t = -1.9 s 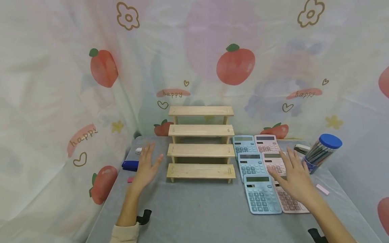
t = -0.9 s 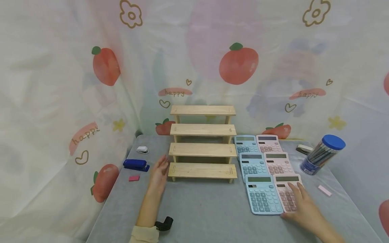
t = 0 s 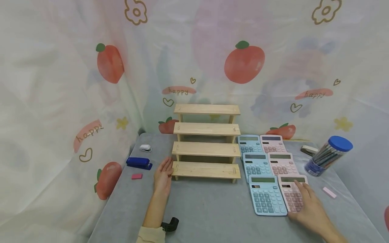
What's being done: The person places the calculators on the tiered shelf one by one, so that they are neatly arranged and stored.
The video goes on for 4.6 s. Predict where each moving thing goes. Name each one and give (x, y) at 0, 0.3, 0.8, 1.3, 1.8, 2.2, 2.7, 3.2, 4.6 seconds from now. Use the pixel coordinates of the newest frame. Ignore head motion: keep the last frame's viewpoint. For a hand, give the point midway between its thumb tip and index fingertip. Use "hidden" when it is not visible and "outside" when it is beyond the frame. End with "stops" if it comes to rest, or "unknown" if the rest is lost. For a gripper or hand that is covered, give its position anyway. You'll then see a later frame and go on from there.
pink calculator: (296, 194) (299, 190) (272, 160) (239, 132) (208, 111) (196, 107) (192, 105) stops
right hand: (296, 199) (298, 194) (272, 166) (239, 136) (206, 116) (191, 109) (186, 107) (210, 119) (260, 198)

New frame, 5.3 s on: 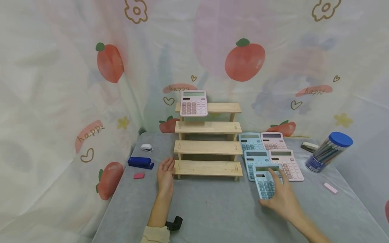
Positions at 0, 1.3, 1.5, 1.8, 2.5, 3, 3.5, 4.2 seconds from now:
blue calculator: (270, 182) (231, 107) (225, 103) stops
right hand: (266, 187) (229, 109) (222, 105) (219, 104) (221, 101) (244, 121) (271, 151) (289, 174)

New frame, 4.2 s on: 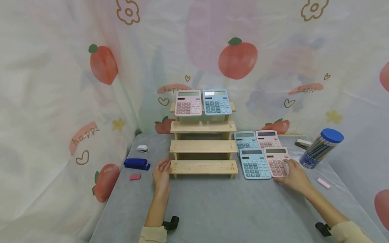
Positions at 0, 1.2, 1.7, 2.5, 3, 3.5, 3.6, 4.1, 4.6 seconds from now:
pink calculator: (280, 162) (278, 161) (279, 161) (277, 155) (259, 142) (229, 136) (225, 135) (207, 132) (193, 130)
right hand: (282, 171) (281, 163) (280, 164) (279, 157) (261, 145) (230, 142) (226, 141) (207, 137) (189, 134)

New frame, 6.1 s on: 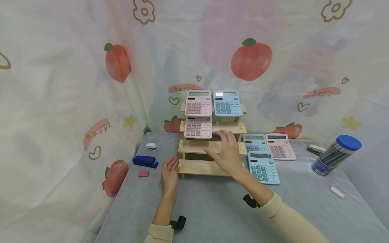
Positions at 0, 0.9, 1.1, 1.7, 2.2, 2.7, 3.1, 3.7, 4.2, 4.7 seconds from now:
blue calculator: (263, 167) (263, 167) (263, 168) (266, 166) (263, 150) (243, 139) (230, 134) (227, 129) stops
right hand: (212, 141) (262, 164) (260, 170) (265, 168) (263, 154) (242, 142) (228, 138) (219, 131) (228, 128) (262, 138)

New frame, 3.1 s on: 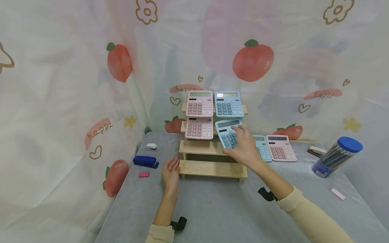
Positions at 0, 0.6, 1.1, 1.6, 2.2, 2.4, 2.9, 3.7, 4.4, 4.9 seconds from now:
pink calculator: (281, 148) (281, 148) (281, 148) (281, 148) (281, 148) (281, 148) (281, 148) (283, 144) (267, 151) (252, 158)
right hand: (230, 139) (220, 132) (229, 129) (263, 139) (280, 151) (281, 152) (280, 149) (282, 147) (269, 157) (254, 163)

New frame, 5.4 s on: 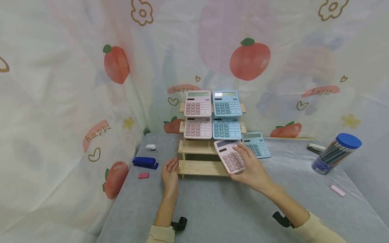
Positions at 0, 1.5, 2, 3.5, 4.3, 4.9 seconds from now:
pink calculator: (232, 157) (197, 148) stops
blue calculator: (256, 145) (256, 145) (256, 145) (254, 144) (265, 143) (259, 155)
right hand: (232, 163) (197, 156) (236, 146) (256, 148) (266, 148) (259, 161)

